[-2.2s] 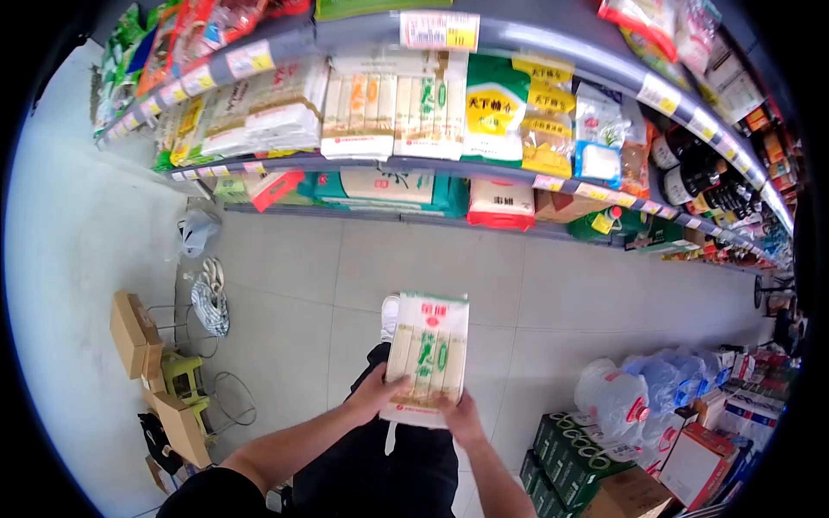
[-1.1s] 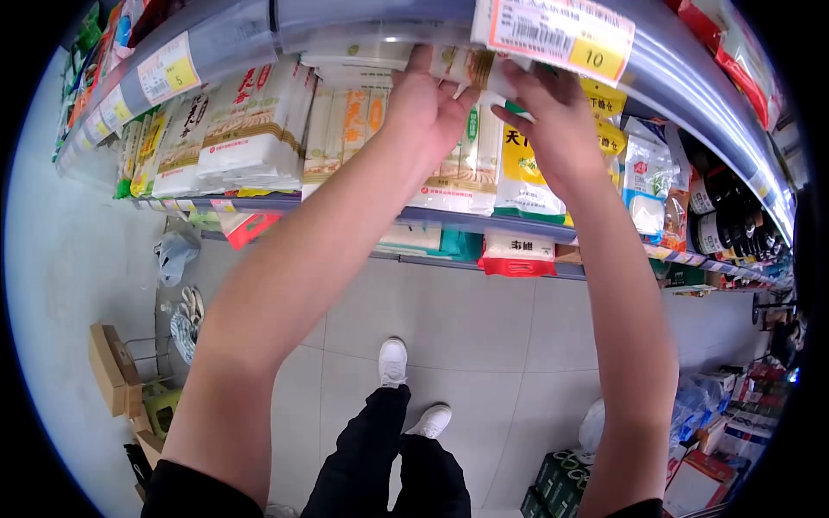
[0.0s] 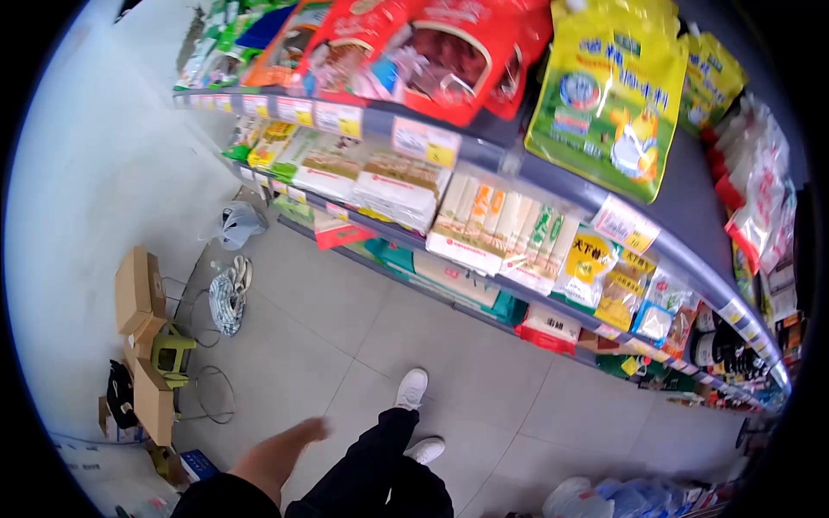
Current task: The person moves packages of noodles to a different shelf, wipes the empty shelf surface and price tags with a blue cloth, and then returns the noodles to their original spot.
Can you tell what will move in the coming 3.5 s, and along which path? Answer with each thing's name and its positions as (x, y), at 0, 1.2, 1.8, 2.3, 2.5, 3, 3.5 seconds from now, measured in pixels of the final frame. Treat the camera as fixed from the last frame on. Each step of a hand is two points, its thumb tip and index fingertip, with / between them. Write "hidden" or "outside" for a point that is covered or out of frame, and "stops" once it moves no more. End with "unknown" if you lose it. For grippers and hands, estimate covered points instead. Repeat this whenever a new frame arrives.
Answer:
blue cloth: (266, 28) (266, 18) (287, 32) (285, 32) outside (121, 51) (140, 12)
left hand: (329, 433)/(323, 433) (262, 30)/(256, 22) (270, 2)/outside (275, 14)/(271, 10) outside unknown
right hand: (495, 469)/(491, 470) (431, 491)/(431, 490) (400, 424)/(405, 427) (386, 383)/(391, 388) (387, 400)/(391, 401) (125, 60)/(179, 9) (119, 9)/(138, 14)

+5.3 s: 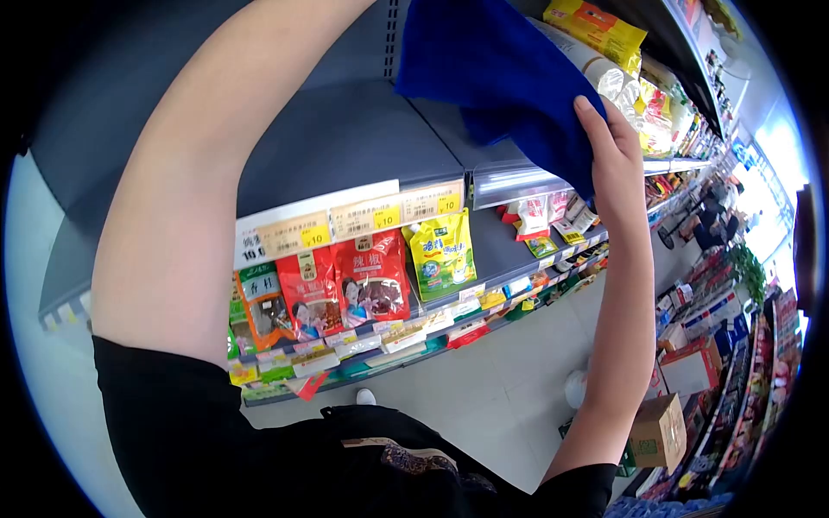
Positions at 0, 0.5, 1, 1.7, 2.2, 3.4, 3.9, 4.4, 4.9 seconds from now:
blue cloth: hidden (479, 114) (484, 121) (407, 86) (458, 83) (487, 91) (430, 130) (224, 195) (349, 61)

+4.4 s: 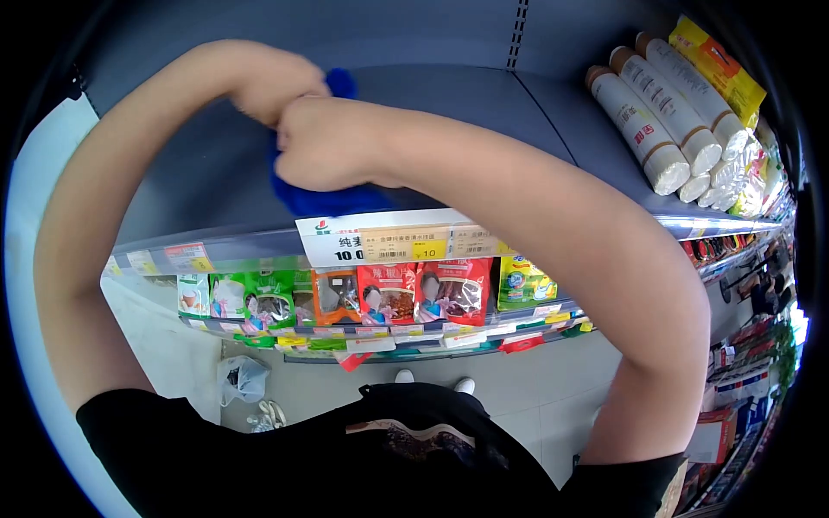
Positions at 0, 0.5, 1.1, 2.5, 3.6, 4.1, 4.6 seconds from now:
blue cloth: (317, 175) (501, 49) (512, 155) (345, 19) (319, 82) (139, 174) (142, 100)
left hand: (284, 131)/(308, 111) outside (494, 140)/(513, 127) outside (289, 82)/(311, 76) (125, 149)/(134, 143) (145, 78)/(160, 64)
right hand: (301, 160)/(310, 168) (545, 19)/(532, 26) (523, 176)/(520, 158) outside (304, 108)/(315, 96) (118, 168)/(127, 168) (137, 94)/(148, 90)

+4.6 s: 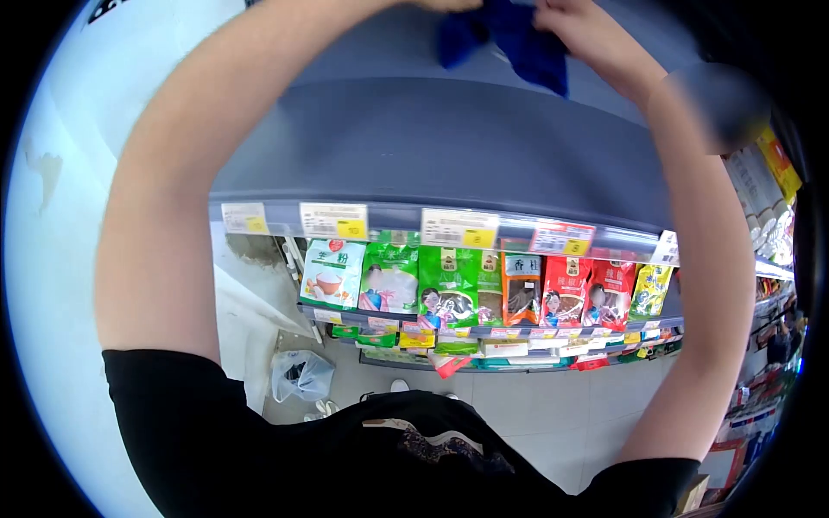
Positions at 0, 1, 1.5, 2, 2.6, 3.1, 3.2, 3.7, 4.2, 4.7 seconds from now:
blue cloth: (508, 39) (270, 159) (153, 146) (374, 32) (462, 86) (241, 122) (204, 123) (337, 37) (336, 80) (227, 69)
left hand: (526, 23)/(534, 21) (261, 155)/(280, 150) (158, 108)/(165, 106) outside (410, 80)/(429, 73) (214, 103)/(220, 97) (193, 93)/(198, 87) (315, 20)/(316, 9) (181, 138)/(190, 134) (202, 213)/(201, 190)
right hand: (563, 43)/(558, 47) (279, 174)/(303, 167) (158, 122)/(163, 123) (365, 1)/(374, 5) (436, 97)/(443, 84) (224, 120)/(231, 117) (194, 109)/(203, 104) (360, 7)/outside (332, 81)/(360, 67) (218, 56)/(228, 43)

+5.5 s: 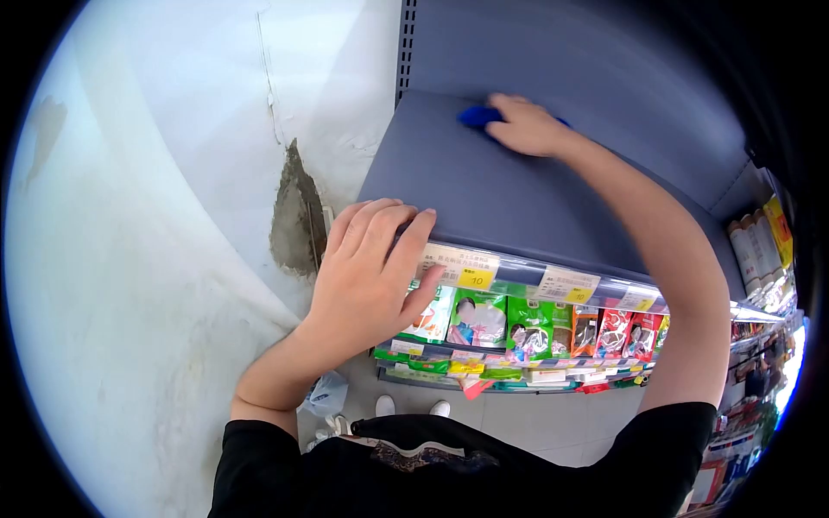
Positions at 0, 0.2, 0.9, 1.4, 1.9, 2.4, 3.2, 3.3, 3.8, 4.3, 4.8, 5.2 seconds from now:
blue cloth: (486, 119) (312, 135) (685, 245) (399, 189) (455, 69) (643, 203) (652, 138) (721, 192) (738, 274) (694, 248) (695, 175) (723, 234)
left hand: (428, 267)/(429, 218) (422, 269)/(434, 224) (435, 274)/(448, 230) (425, 298)/(439, 271) (434, 306)/(450, 279) (467, 305)/(486, 275) (579, 316)/(602, 290) (611, 321)/(633, 294) (679, 316)/(691, 291) (675, 321)/(690, 299) (658, 327)/(674, 307) (658, 316)/(671, 292)
right hand: (491, 127)/(492, 106) (317, 117)/(310, 105) (694, 260)/(694, 240) (413, 202)/(434, 182) outside (648, 217)/(656, 199) (665, 132)/(659, 115) (729, 186)/(730, 174) (739, 275)/(742, 275) (695, 255)/(693, 236) (712, 169)/(702, 155) (727, 244)/(731, 235)

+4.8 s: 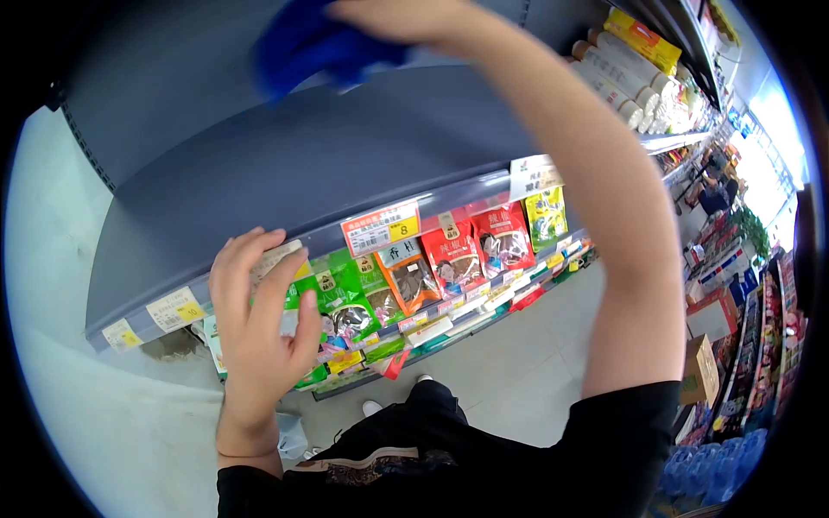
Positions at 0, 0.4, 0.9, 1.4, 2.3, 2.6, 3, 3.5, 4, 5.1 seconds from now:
blue cloth: (324, 47) (536, 76) (389, 72) (228, 114) (309, 176) (108, 294) (123, 132) (240, 120) (81, 282) (82, 322)
left hand: (298, 300)/(298, 262) (316, 276)/(310, 235) (325, 278)/(318, 242) (321, 280)/(317, 245) (242, 322)/(229, 285) (223, 360)/(219, 336) (171, 333)/(157, 303) (176, 324)/(157, 292) (166, 339)/(147, 310) (147, 390)/(131, 369)
right hand: (328, 18)/(336, 14) (545, 85)/(553, 72) (392, 85)/(399, 83) (227, 77)/(207, 71) (348, 182)/(302, 157) (121, 295)/(101, 282) (123, 99)/(119, 83) (256, 115)/(247, 97) (71, 261)/(66, 265) (82, 312)/(76, 307)

